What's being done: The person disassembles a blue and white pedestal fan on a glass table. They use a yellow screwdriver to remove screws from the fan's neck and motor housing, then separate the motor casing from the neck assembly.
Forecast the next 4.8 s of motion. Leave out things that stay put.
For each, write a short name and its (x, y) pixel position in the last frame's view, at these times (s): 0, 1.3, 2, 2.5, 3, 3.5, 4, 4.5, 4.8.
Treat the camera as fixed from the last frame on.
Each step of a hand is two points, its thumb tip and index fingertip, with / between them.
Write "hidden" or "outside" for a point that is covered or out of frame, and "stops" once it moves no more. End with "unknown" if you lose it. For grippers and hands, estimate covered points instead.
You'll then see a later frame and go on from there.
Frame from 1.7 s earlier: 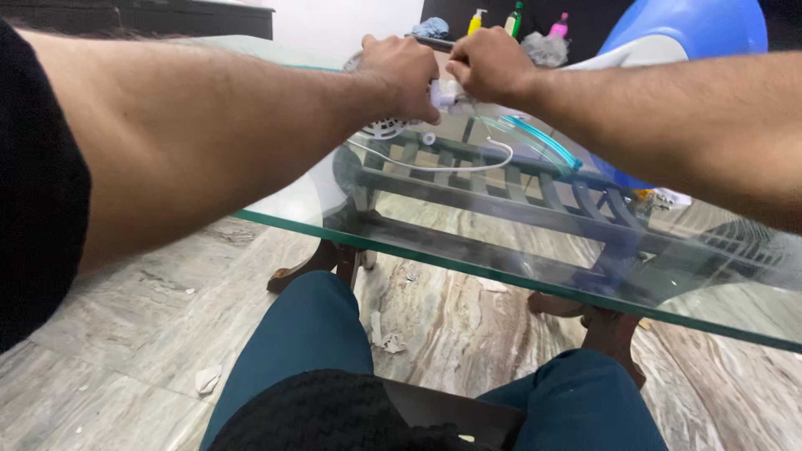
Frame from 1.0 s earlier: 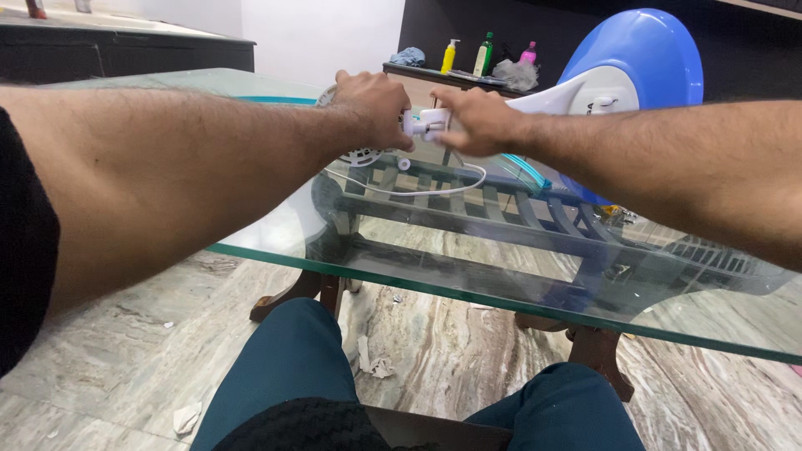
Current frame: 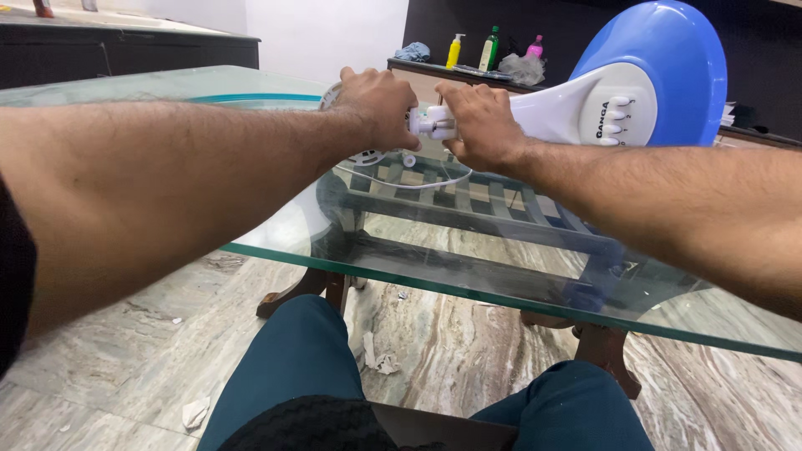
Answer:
blue and white fan stand: (610, 100) (640, 122) (648, 111) (651, 110) (649, 118) (638, 107) (631, 98) stops
white fan motor housing: (366, 119) (365, 99) stops
small metal bolt: hidden (439, 102) (433, 98) (433, 98) (467, 52) hidden hidden hidden hidden
left hand: (414, 153)/(400, 133) (405, 158)/(408, 102) (405, 155)/(404, 96) (407, 154)/(406, 97) (409, 156)/(408, 97) (410, 154)/(412, 99) (408, 153)/(410, 96) stops
right hand: (445, 144)/(439, 87) (455, 109)/(453, 97) (447, 143)/(455, 107) (431, 117)/(431, 100) (472, 48)/(476, 41) (454, 66)/(469, 65) (473, 18)/(472, 35) (434, 131)/(445, 104) (427, 126)/(447, 104)

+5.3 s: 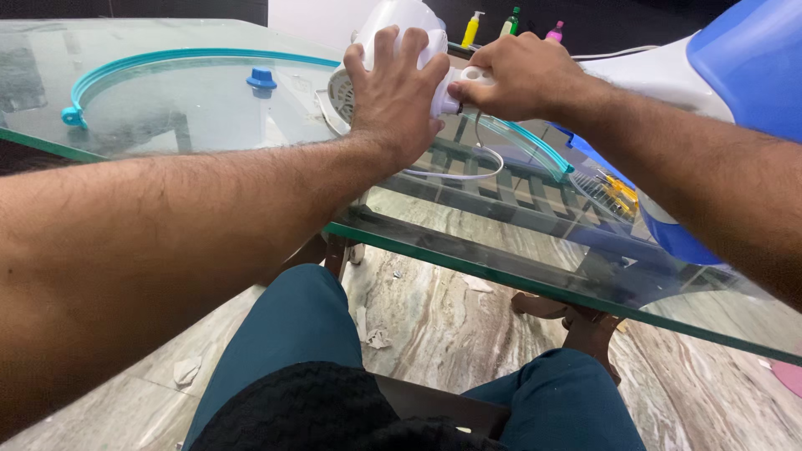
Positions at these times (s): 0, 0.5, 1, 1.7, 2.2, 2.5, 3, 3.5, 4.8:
blue and white fan stand: (674, 85) (674, 82) (675, 85) (680, 104) stops
small metal bolt: hidden hidden hidden (494, 24) (473, 54) (462, 70) hidden hidden (470, 78)
left hand: (432, 124)/(440, 62) (431, 127)/(440, 64) (434, 128)/(442, 64) (431, 126)/(442, 63) (433, 127)/(438, 69) (429, 132)/(432, 75) (451, 128)/(436, 69) (430, 130)/(434, 74) (433, 133)/(438, 75)
right hand: (456, 95)/(476, 80) (455, 92)/(479, 78) (466, 72)/(471, 50) (469, 37)/(473, 45) (459, 76)/(476, 67) (470, 70)/(471, 57) (422, 148)/(436, 129) (448, 182)/(437, 177) (461, 63)/(466, 52)

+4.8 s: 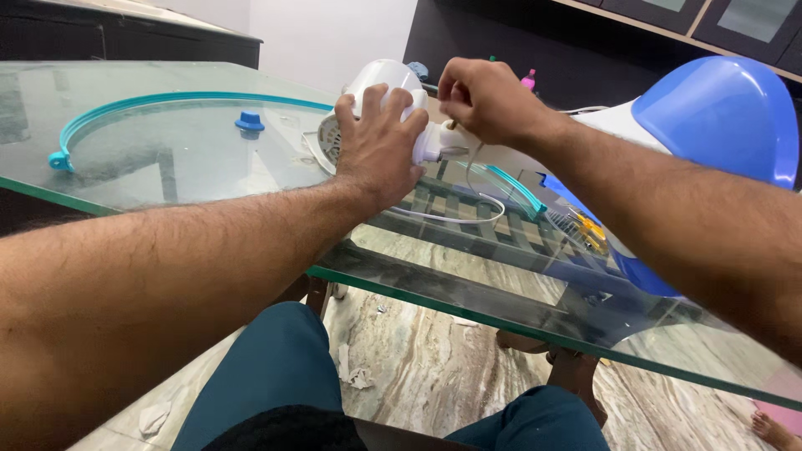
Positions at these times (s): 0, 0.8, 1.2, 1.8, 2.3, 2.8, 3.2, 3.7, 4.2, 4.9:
blue and white fan stand: (633, 150) (633, 150) (633, 150) (641, 150) (646, 146) (653, 158) (653, 158) (653, 158) (653, 158) (649, 173)
small metal bolt: (451, 123) (449, 122) (447, 122) (447, 122) (447, 122) (453, 126) (450, 127) (447, 127) (447, 129) (457, 107)
right hand: (442, 110)/(446, 100) (438, 125)/(440, 120) (449, 117)/(447, 99) (452, 166)/(444, 112) (446, 160)/(443, 115) (455, 127)/(460, 119) (440, 133)/(450, 124) (442, 118)/(459, 131) (447, 112)/(453, 129) (468, 91)/(481, 107)

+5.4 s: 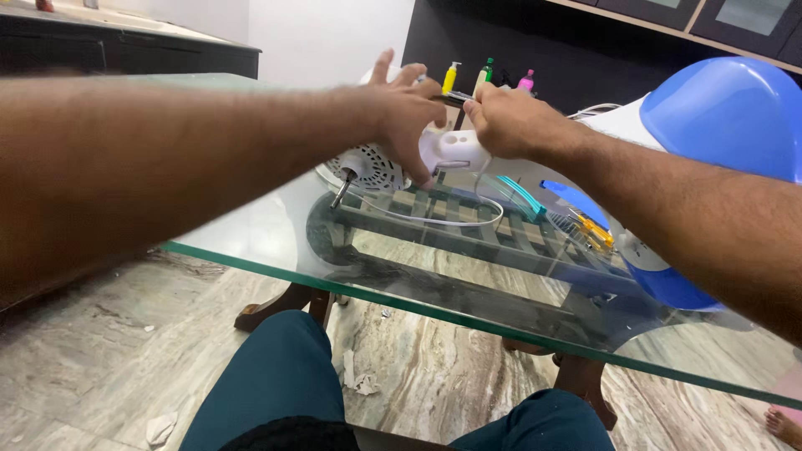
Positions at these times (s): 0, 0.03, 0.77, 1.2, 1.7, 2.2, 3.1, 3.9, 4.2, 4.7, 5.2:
small metal bolt: (460, 96) (460, 96) (471, 101) (466, 99) (464, 98) (465, 112) (468, 139) (462, 140) (459, 142) (460, 139) (463, 136)
left hand: (421, 189)/(434, 128) (423, 190)/(435, 134) (436, 171)/(429, 129) (439, 182)/(435, 139) (438, 188)/(438, 144) (439, 191)/(441, 146) (437, 188)/(434, 151) (433, 188)/(433, 149) (432, 189)/(429, 149) (436, 188)/(433, 145) (438, 189)/(434, 143)
right hand: (468, 106)/(480, 111) (468, 106)/(480, 110) (486, 81)/(499, 89) (482, 90)/(492, 96) (479, 93)/(488, 102) (485, 66)/(495, 81) (471, 128)/(471, 132) (464, 130)/(465, 140) (460, 131)/(463, 142) (466, 136)/(463, 138) (457, 178)/(463, 141)

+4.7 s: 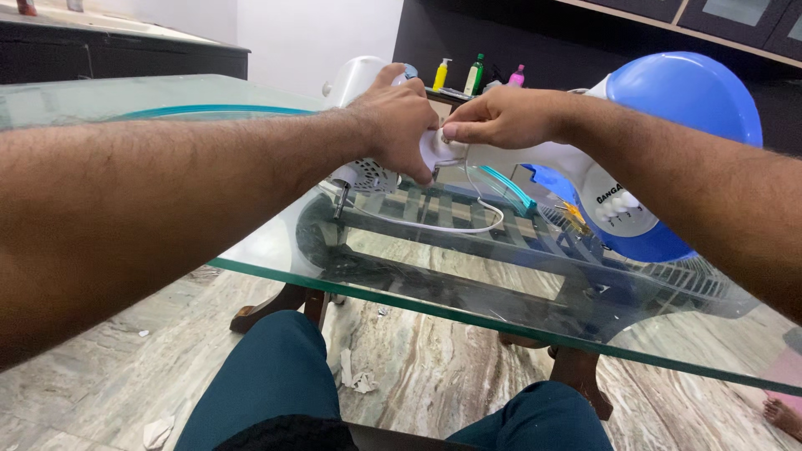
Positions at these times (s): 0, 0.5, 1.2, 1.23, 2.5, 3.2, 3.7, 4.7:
right hand: (450, 133)/(448, 135) (443, 175)/(448, 139) (443, 171)/(450, 137) (443, 171)/(450, 137) (447, 133)/(461, 129) (448, 128)/(457, 130) stops

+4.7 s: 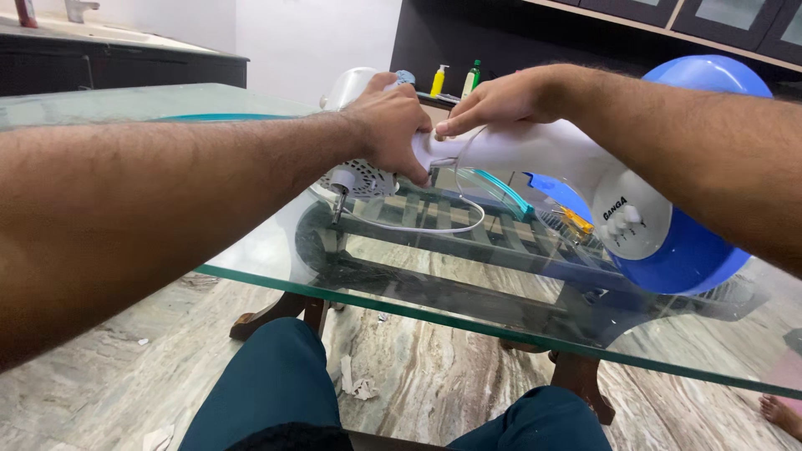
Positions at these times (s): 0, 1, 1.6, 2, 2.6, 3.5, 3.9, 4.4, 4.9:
blue and white fan stand: (612, 173) (610, 162) (613, 164) (629, 158) (623, 155) (620, 160) stops
white fan motor housing: (363, 132) (359, 155) (361, 156) (357, 154) (355, 158) (359, 158) stops
left hand: (424, 188)/(414, 148) (421, 179)/(413, 168) (407, 182)/(405, 164) (415, 182)/(413, 158) (421, 176)/(437, 146) (423, 168)/(419, 148) (424, 176)/(438, 136) (442, 128)/(423, 116) (395, 125)/(387, 133)
right hand: (441, 133)/(449, 137) (491, 187)/(491, 208) (499, 132)/(464, 161) (484, 130)/(458, 153) (480, 133)/(453, 158) (491, 131)/(458, 159) (493, 129)/(459, 154) (491, 131)/(465, 156) (483, 132)/(460, 159)

